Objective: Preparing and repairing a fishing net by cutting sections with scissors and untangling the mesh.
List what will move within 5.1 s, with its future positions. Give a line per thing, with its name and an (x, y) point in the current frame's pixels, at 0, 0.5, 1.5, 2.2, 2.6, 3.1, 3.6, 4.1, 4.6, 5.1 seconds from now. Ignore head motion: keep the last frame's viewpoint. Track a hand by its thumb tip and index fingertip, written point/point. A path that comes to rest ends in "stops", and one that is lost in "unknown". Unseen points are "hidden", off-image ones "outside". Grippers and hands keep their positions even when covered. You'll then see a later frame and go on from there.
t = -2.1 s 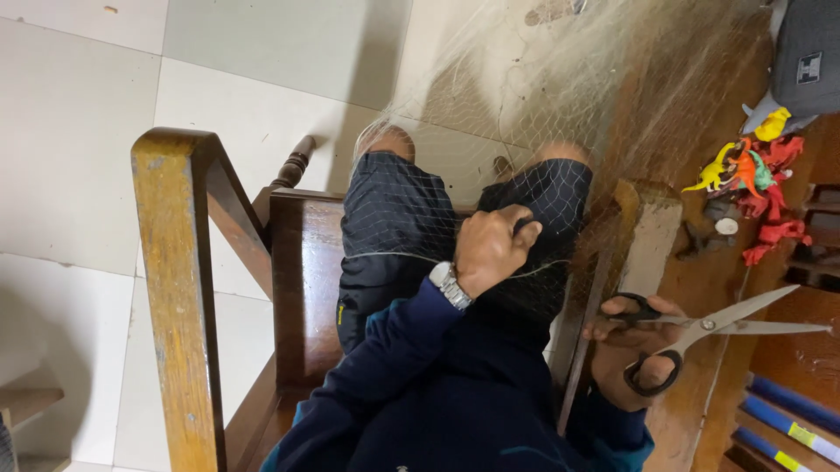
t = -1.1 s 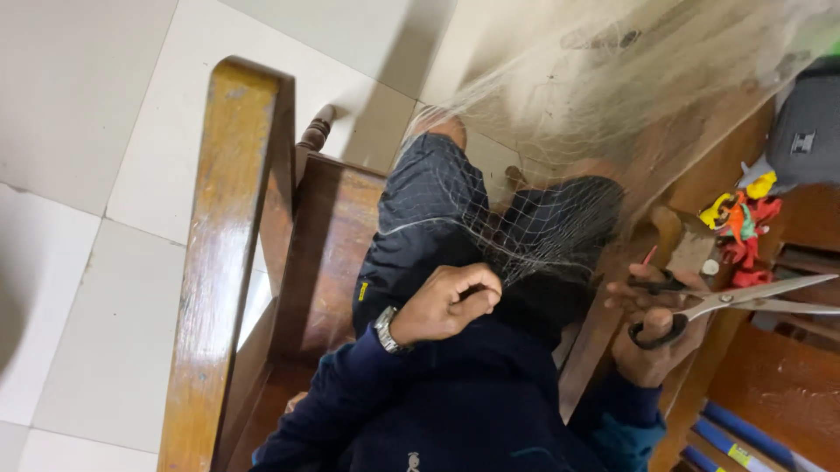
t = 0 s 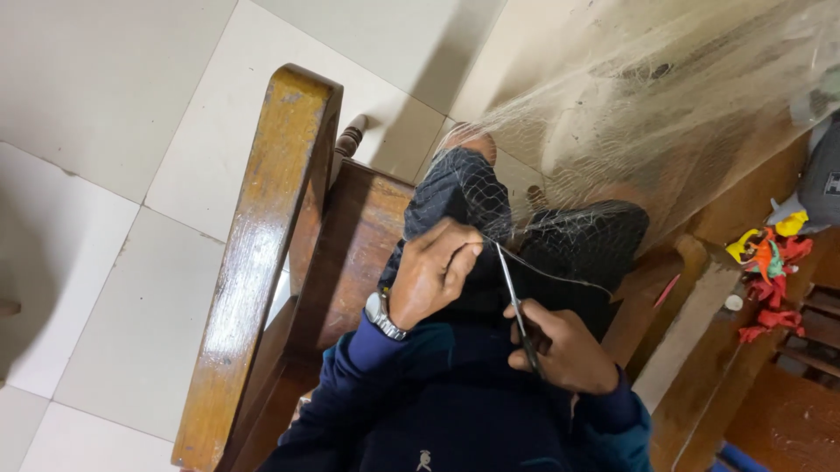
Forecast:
black-handled metal scissors: (516, 305) (505, 292) (501, 276) (502, 268) (630, 253) (621, 203) (655, 231) (655, 248) (632, 242) (652, 272)
translucent nylon fishing net: (610, 125) (607, 122) (615, 113) (609, 115) (646, 98) (669, 89) (650, 102) (625, 118) (623, 131) (616, 141)
left hand: (477, 247)/(479, 244) (482, 246)/(480, 240) (485, 248)/(482, 241) (484, 246)/(481, 241) (536, 198)/(533, 196) (586, 189)/(590, 185) (557, 228)/(560, 224) (497, 231)/(491, 215) (462, 267)/(472, 274) (451, 279)/(461, 275)
right hand: (504, 363)/(507, 316) (491, 346)/(498, 295) (490, 330)/(501, 279) (487, 313)/(504, 276) (569, 270)/(591, 235) (563, 207)/(601, 184) (601, 238)/(623, 222) (592, 257)/(604, 249) (574, 253)/(600, 235) (590, 279)/(615, 263)

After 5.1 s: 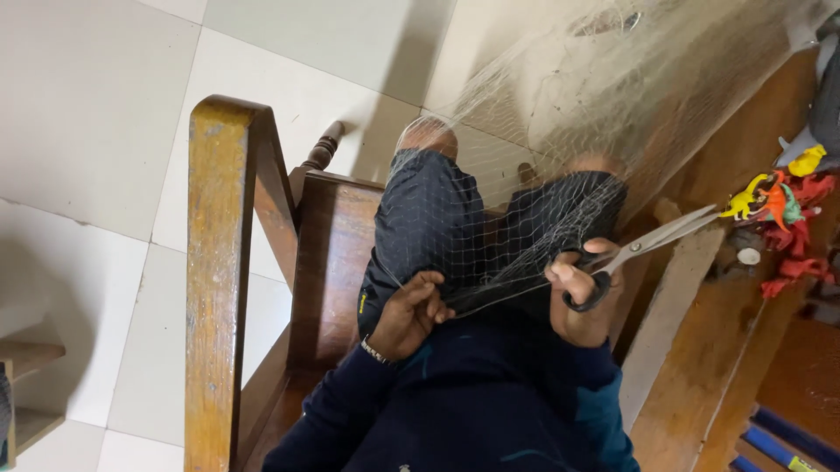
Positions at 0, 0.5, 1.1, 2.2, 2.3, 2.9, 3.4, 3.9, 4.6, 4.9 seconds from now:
black-handled metal scissors: (627, 252) (614, 233) (607, 277) (624, 286) (625, 286) (606, 277) (581, 339) (548, 336) (552, 305) (556, 304)
translucent nylon fishing net: (571, 118) (562, 110) (566, 116) (588, 130) (583, 126) (583, 127) (595, 127) (596, 123) (585, 118) (590, 119)
left hand: (429, 284)/(440, 278) (426, 281)/(433, 280) (423, 300)/(429, 287) (522, 291)/(521, 291) (521, 311)/(527, 315) (532, 280)/(540, 284) (541, 269)/(548, 267) (546, 262)/(551, 264) (553, 275)/(555, 276) (555, 280)/(558, 277)
right hand: (563, 268)/(588, 247) (559, 265)/(579, 231) (551, 294)/(570, 273) (571, 310)/(590, 284) (576, 309)/(593, 282) (561, 296)/(571, 275) (573, 394)/(553, 342) (522, 374)/(523, 347) (511, 345)/(528, 314) (521, 347)/(529, 315)

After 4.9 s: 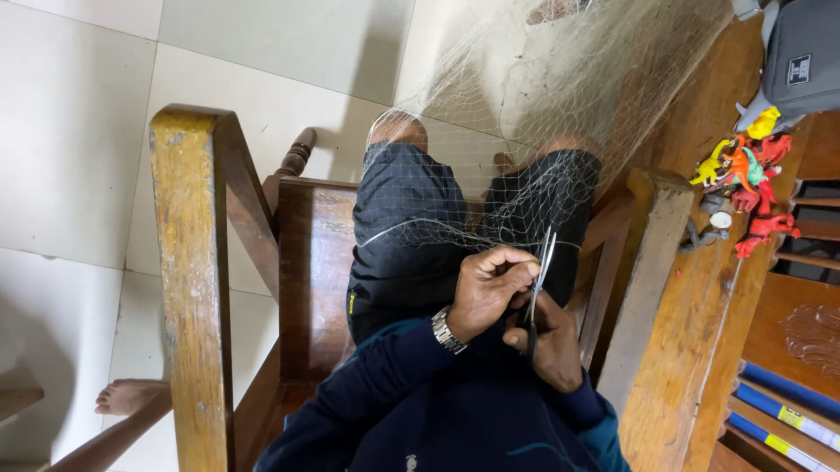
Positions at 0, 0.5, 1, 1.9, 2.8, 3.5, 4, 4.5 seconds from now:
black-handled metal scissors: (538, 291) (545, 309) (598, 265) (596, 262) (590, 272) (539, 283) (495, 302) (491, 306)
translucent nylon fishing net: (551, 105) (553, 105) (543, 107) (529, 124) (532, 126) (529, 90) (521, 111) (527, 111)
left hand: (534, 267)/(536, 264) (510, 255)/(515, 258) (509, 257)/(517, 260) (494, 286)/(505, 287) (489, 288)/(506, 286) (442, 279)/(448, 282) (428, 273)/(436, 276) (436, 280)/(444, 283)
right hand: (507, 337)/(513, 304) (525, 356)/(521, 325) (542, 282)/(566, 253) (539, 288)/(559, 260) (534, 299)/(556, 269) (505, 307)/(516, 275) (497, 351)/(495, 300) (501, 351)/(491, 298)

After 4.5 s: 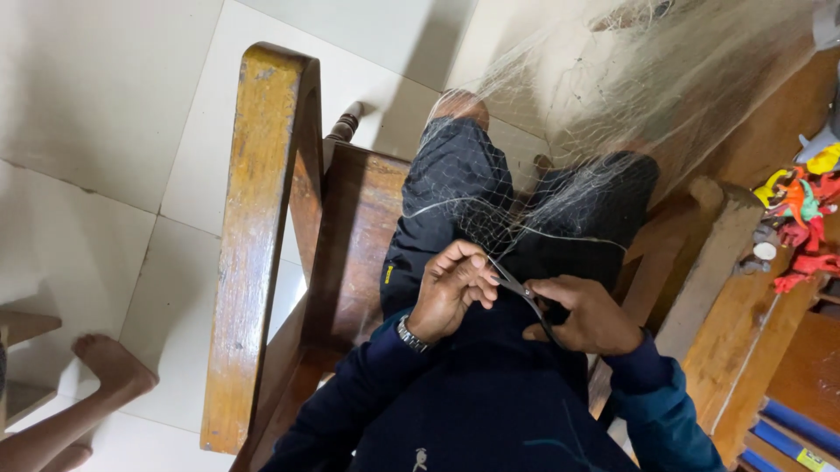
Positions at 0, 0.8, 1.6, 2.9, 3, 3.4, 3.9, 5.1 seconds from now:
black-handled metal scissors: (525, 292) (520, 281) (609, 258) (583, 266) (584, 266) (576, 267) (585, 254) (645, 309)
translucent nylon fishing net: (597, 98) (598, 98) (624, 103) (644, 48) (644, 44) (656, 25) (657, 37) (623, 51)
left hand: (476, 257)/(483, 261) (485, 263)/(490, 260) (511, 236)/(514, 240) (501, 158)/(506, 157) (504, 154)/(507, 155) (487, 160)/(484, 149) (505, 230)/(514, 227) (472, 213)/(490, 227)
right hand: (529, 337)/(526, 284) (519, 330)/(522, 281) (559, 307)/(570, 280) (540, 293)/(568, 264) (538, 294)/(566, 264) (536, 295)/(565, 265) (535, 281)/(561, 253) (628, 329)/(627, 331)

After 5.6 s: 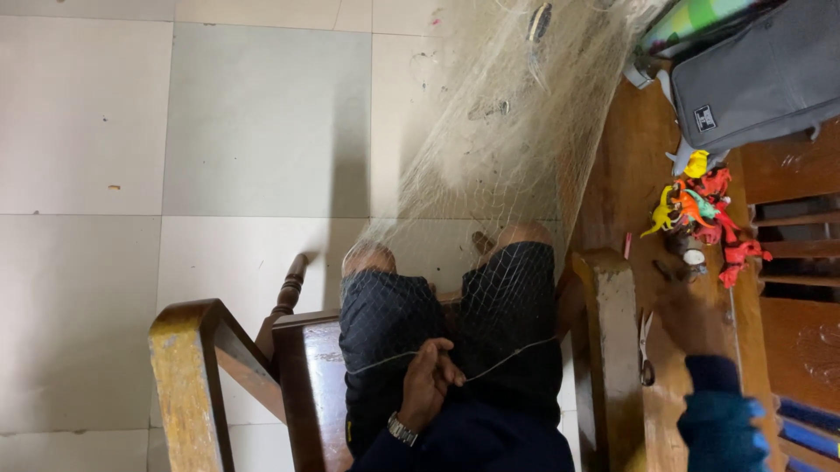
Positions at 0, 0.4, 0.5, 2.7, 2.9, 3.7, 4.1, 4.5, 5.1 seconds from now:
translucent nylon fishing net: (505, 138) (512, 134) (516, 132) (562, 78) (564, 70) (576, 29) (555, 123) (560, 181) (558, 168)
left hand: (428, 341)/(452, 344) (428, 337)/(451, 339) (427, 337)/(451, 339) (416, 352)/(435, 353) unknown
right hand: (655, 307)/(662, 301) (652, 40)/(648, 20) (649, 25)/(639, 12) unknown

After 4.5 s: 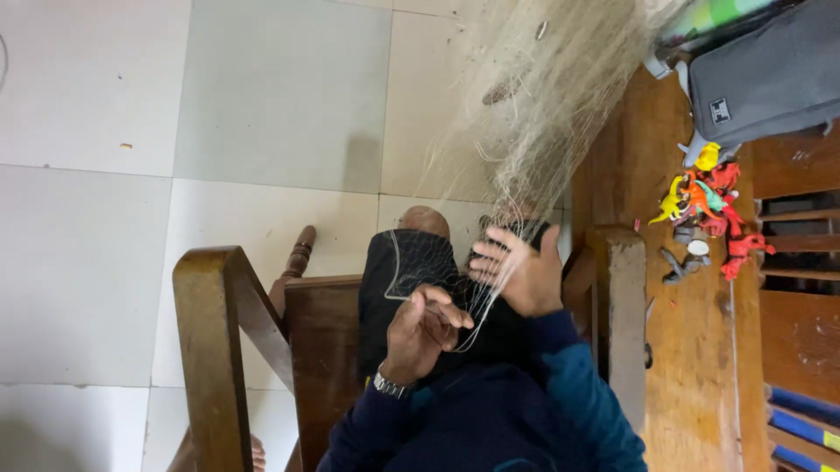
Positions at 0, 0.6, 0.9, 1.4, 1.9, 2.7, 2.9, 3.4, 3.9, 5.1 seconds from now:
translucent nylon fishing net: (538, 125) (540, 120) (551, 111) (565, 123) (548, 121) (543, 128) (539, 122) (551, 112) (549, 102) (543, 95)
left hand: (409, 292)/(442, 299) (342, 257)/(365, 244) (367, 262)/(386, 254) (408, 269)/(424, 262) (398, 283)/(405, 277) (377, 304)/(390, 302) (366, 292)/(380, 289) (344, 275)/(358, 273) (332, 277)/(345, 273) (341, 279)/(351, 276)
right hand: (550, 226)/(491, 228) (583, 303)/(583, 289) (638, 343)/(641, 326) (772, 362)/(777, 370) (802, 343)/(794, 345) (795, 331)/(782, 332) (779, 324)/(764, 335) (721, 327)/(710, 328) (702, 318)/(690, 311) (622, 312)/(611, 303)

